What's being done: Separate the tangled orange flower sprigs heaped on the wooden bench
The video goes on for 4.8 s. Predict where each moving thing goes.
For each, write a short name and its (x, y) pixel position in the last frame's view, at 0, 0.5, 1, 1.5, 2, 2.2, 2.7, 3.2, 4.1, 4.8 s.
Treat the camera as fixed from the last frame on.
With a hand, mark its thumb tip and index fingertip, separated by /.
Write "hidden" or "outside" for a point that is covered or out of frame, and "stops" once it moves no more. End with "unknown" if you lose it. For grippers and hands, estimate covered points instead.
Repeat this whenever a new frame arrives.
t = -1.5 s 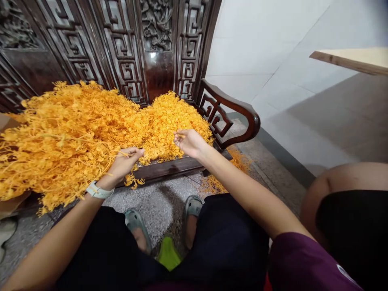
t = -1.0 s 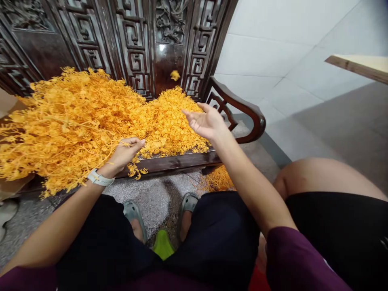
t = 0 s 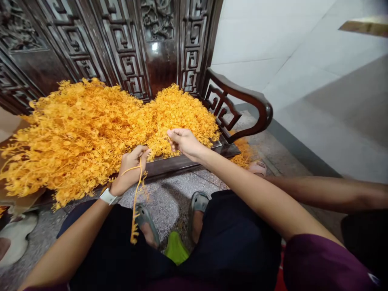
orange flower sprig: (140, 179) (147, 183) (138, 181) (134, 178) (132, 182) (130, 183) hidden hidden (149, 150) (138, 138)
left hand: (150, 150)/(150, 154) (157, 161)/(153, 169) (148, 155)/(147, 161) (148, 151)/(145, 159) (144, 152)/(142, 158) (147, 155)/(145, 163) unknown
right hand: (167, 131)/(172, 139) (192, 114)/(192, 117) (212, 104)/(206, 106) (183, 114)/(182, 115) (162, 145)/(165, 150) (168, 138)/(173, 144) (210, 74)/(210, 82) (192, 65)/(201, 54) (158, 165)/(159, 175) (170, 145)/(167, 148)

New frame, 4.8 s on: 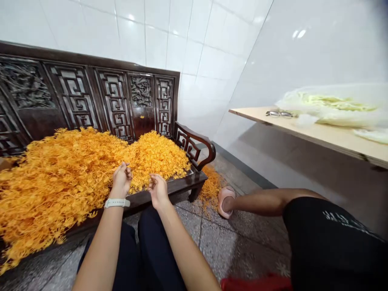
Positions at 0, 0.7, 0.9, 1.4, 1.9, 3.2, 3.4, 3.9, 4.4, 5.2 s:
orange flower sprig: (126, 171) (134, 180) (134, 183) (124, 177) (126, 177) (120, 176) (126, 177) (133, 182) (140, 180) (128, 190)
left hand: (126, 163)/(128, 166) (126, 160)/(126, 165) (126, 163)/(123, 167) (120, 170)/(114, 173) (118, 166)/(118, 170) (116, 167)/(112, 168) (122, 168)/(118, 169) (124, 167)/(121, 170) (133, 163)/(133, 168) (118, 165)/(118, 167)
right hand: (151, 174)/(149, 177) (137, 182)/(139, 186) (140, 183)/(142, 191) (162, 184)/(161, 190) (159, 149)/(153, 164) outside unknown

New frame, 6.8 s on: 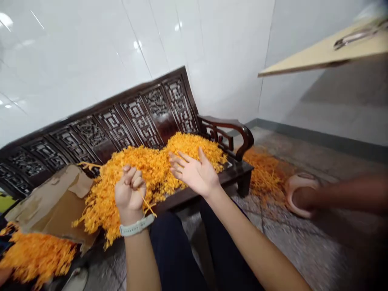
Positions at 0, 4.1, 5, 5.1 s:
left hand: (135, 174)/(125, 175) (173, 163)/(174, 161) (172, 161)/(173, 159) (169, 161)/(170, 159)

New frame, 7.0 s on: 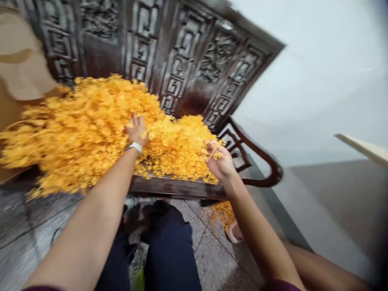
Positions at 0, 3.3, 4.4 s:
left hand: (147, 133)/(140, 116) (101, 215)/(95, 219) (163, 152)/(160, 143)
right hand: (208, 144)/(212, 146) (197, 209)/(193, 212) (206, 197)/(209, 195)

